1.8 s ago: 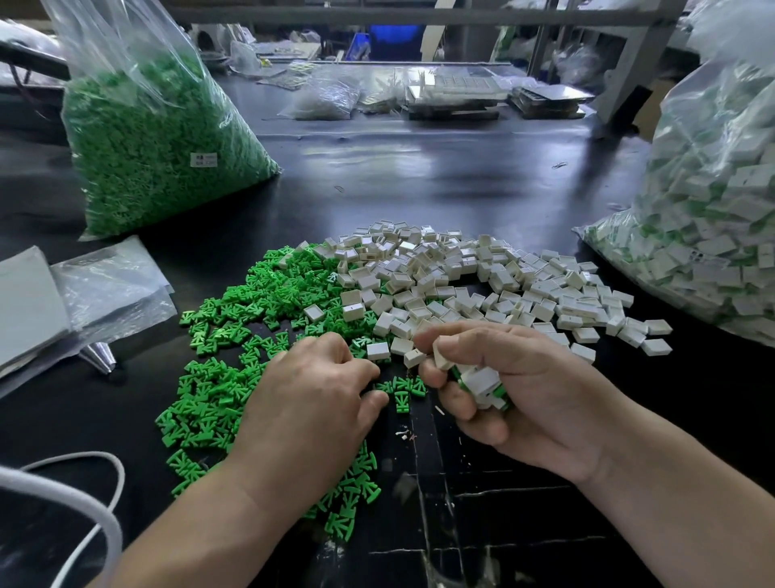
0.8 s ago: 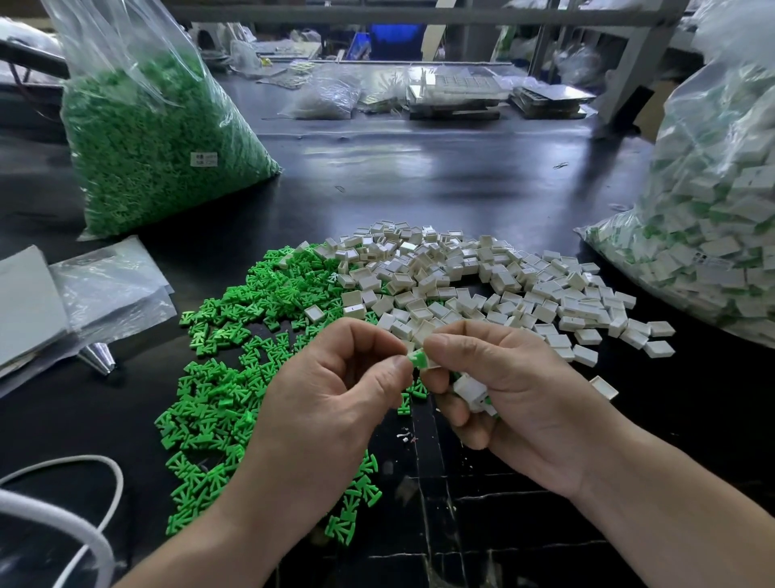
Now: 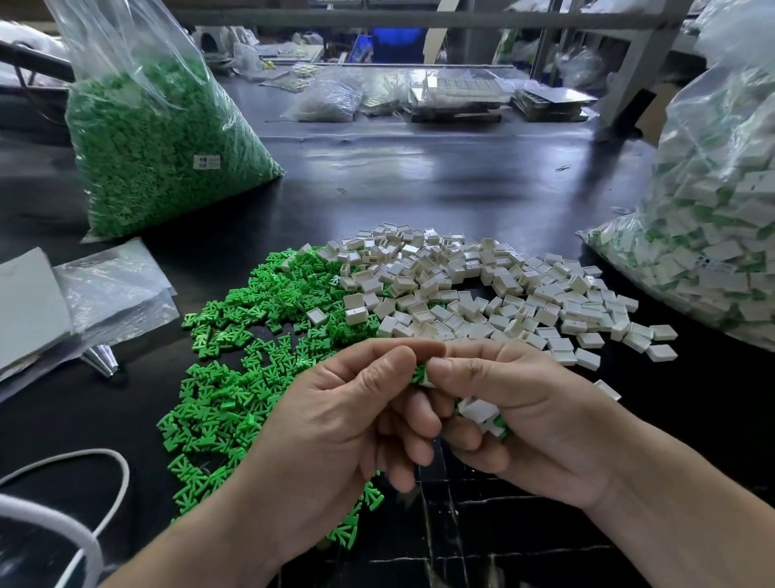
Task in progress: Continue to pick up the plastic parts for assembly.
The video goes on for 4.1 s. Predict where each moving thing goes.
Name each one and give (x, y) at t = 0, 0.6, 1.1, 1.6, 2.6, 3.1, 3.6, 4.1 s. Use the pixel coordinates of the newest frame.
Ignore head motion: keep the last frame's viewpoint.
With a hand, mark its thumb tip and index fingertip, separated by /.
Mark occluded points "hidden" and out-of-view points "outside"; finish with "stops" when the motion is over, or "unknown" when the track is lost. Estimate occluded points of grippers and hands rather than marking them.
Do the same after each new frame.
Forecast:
bunch of assembled white and green parts: (482, 413) (450, 450) (407, 505) (470, 421) (542, 331) (553, 335) hidden hidden
white plastic housing: (429, 376) (392, 412) hidden hidden hidden hidden hidden hidden
green plastic clip: (418, 376) (383, 412) hidden hidden hidden hidden hidden hidden
left hand: (412, 363)/(446, 355) (369, 314)/(400, 340) (362, 317)/(456, 394) (416, 362)/(423, 347) (415, 416)/(403, 402) (414, 419)/(418, 412) (405, 422)/(424, 407) (412, 400)/(417, 383)
right hand: (426, 378)/(417, 404) (388, 413)/(382, 425) (347, 454)/(353, 492) (407, 382)/(414, 403) (516, 283)/(506, 288) (507, 301)/(513, 279) (457, 358)/(453, 343) (442, 373)/(452, 380)

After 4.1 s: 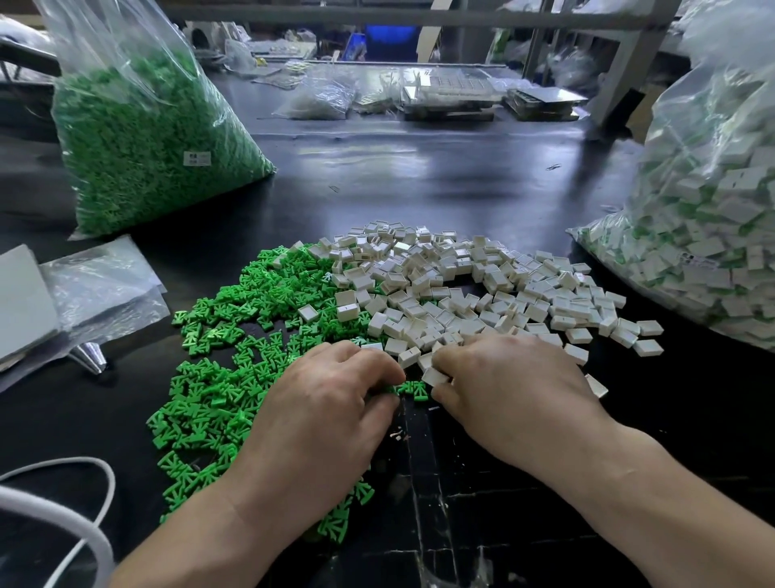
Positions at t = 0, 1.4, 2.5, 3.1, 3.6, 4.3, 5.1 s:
bunch of assembled white and green parts: hidden (476, 379) (470, 403) (456, 405) (469, 421) (466, 424) (462, 403)
white plastic housing: hidden (437, 352) (421, 358) (408, 357) (411, 373) hidden hidden
green plastic clip: hidden (396, 338) (397, 345) (401, 357) (401, 372) (403, 363) (404, 352)
left hand: (402, 394)/(408, 377) (398, 348)/(395, 338) (386, 352)/(398, 343) (391, 356)/(401, 355) (399, 353)/(434, 355) (414, 373)/(429, 366) (419, 362)/(422, 354)
right hand: (433, 368)/(443, 375) (433, 339)/(402, 343) (410, 378)/(402, 352) (402, 354)/(396, 368) (411, 378)/(377, 389) (408, 380)/(378, 400) (412, 360)/(423, 398)

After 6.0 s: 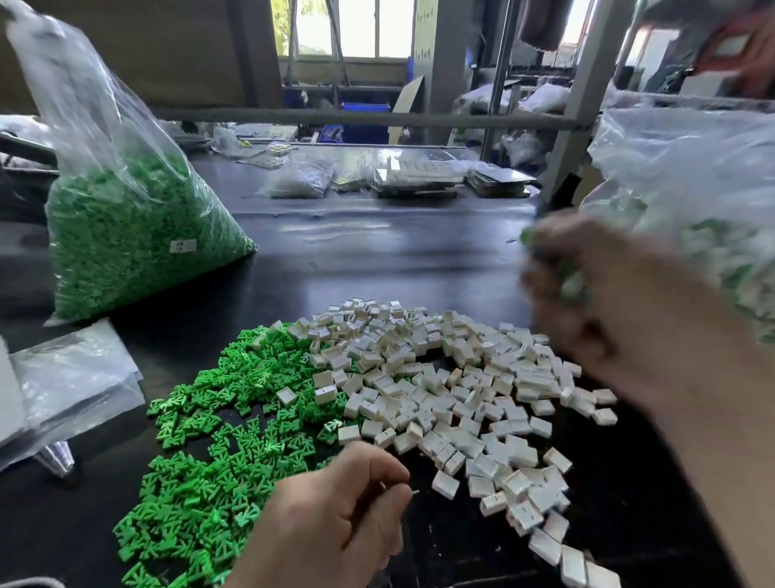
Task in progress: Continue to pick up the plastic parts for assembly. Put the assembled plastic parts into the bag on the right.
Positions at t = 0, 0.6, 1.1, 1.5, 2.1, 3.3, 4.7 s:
white plastic housing: hidden hidden hidden hidden hidden (424, 392) (377, 440)

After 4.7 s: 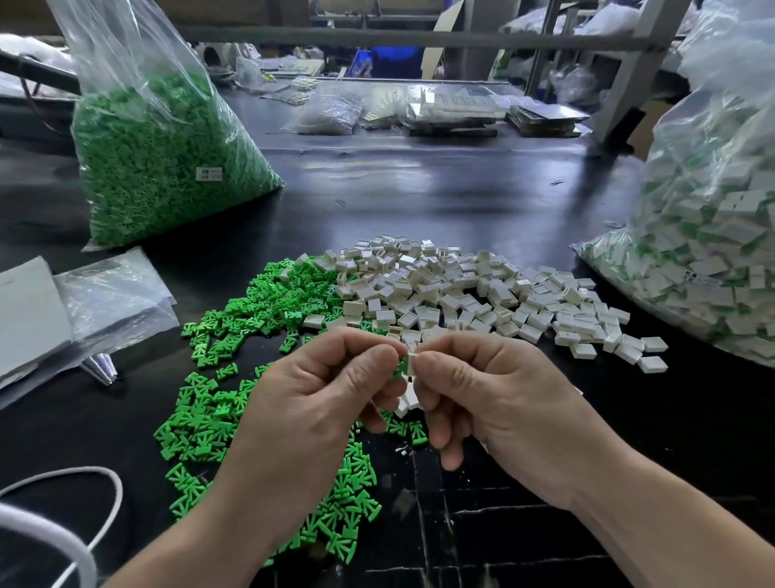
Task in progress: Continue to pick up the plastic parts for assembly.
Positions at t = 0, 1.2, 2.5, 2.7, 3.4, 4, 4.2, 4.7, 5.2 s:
white plastic housing: (412, 364) hidden (486, 359) hidden hidden hidden hidden hidden hidden
green plastic clip: (403, 364) hidden (486, 349) hidden hidden hidden hidden hidden hidden
white plastic housing: hidden hidden hidden hidden (428, 363) (426, 366) (430, 363) (414, 363) (411, 358)
left hand: (401, 363)/(409, 360) (411, 380)/(432, 370) (404, 392)/(397, 332) (403, 404)/(394, 383) (400, 380)/(391, 362) (392, 407)/(372, 385) (392, 403)/(381, 391) (405, 367)/(397, 367) (388, 362)/(395, 361)
right hand: (412, 366)/(406, 384) (405, 375)/(407, 413) (486, 342)/(471, 323) (425, 365)/(430, 369) (424, 352)/(415, 347) (426, 362)/(412, 357) (416, 372)/(414, 354) (419, 353)/(405, 372) (427, 362)/(402, 354)

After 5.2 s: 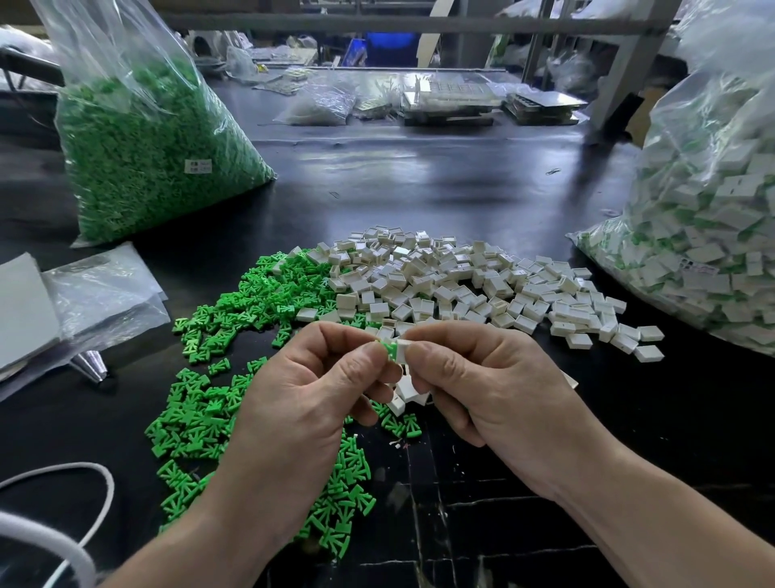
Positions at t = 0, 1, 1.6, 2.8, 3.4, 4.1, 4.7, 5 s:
white plastic housing: (402, 352) (393, 376) hidden hidden hidden hidden hidden hidden
green plastic clip: (390, 349) (383, 375) hidden hidden hidden hidden hidden hidden
left hand: (379, 356)/(386, 354) (384, 349)/(414, 358) (395, 360)/(416, 350) (405, 374)/(395, 358) (409, 409)/(385, 381) (420, 384)/(396, 360) (332, 371)/(325, 376) (347, 356)/(353, 343)
right hand: (418, 355)/(393, 347) (397, 365)/(373, 380) (395, 362)/(357, 381) (401, 359)/(414, 396) (423, 337)/(434, 349) (406, 364)/(403, 395) (411, 370)/(400, 362) (406, 366)/(402, 367)

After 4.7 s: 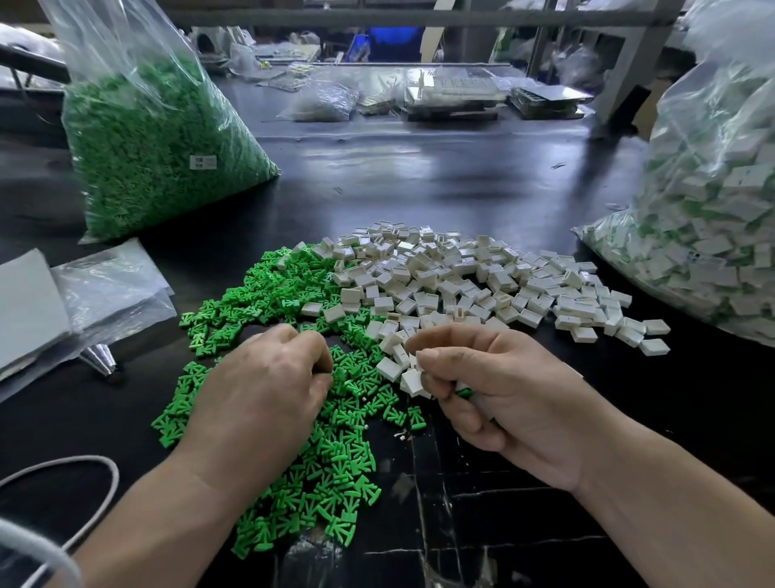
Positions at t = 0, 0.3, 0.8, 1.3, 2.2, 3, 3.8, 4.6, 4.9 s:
white plastic housing: (415, 361) (411, 359) (404, 355) (399, 358) (406, 353) (398, 363) hidden hidden hidden
green plastic clip: hidden hidden (362, 334) (388, 350) (393, 350) (391, 363) hidden hidden hidden
left hand: (337, 364)/(331, 369) (352, 349)/(358, 336) (381, 348)/(371, 342) (375, 350)/(379, 357) (379, 342)/(399, 348) (401, 352)/(425, 340) (398, 346)/(421, 351) (360, 355)/(345, 324) (398, 399)/(392, 362)
right hand: (416, 363)/(405, 355) (410, 359)/(407, 359) (410, 356)/(413, 377) (407, 357)/(403, 377) (414, 350)/(402, 368) (405, 353)/(383, 369) (394, 356)/(381, 377) (490, 300)/(483, 309) (405, 368)/(408, 363)

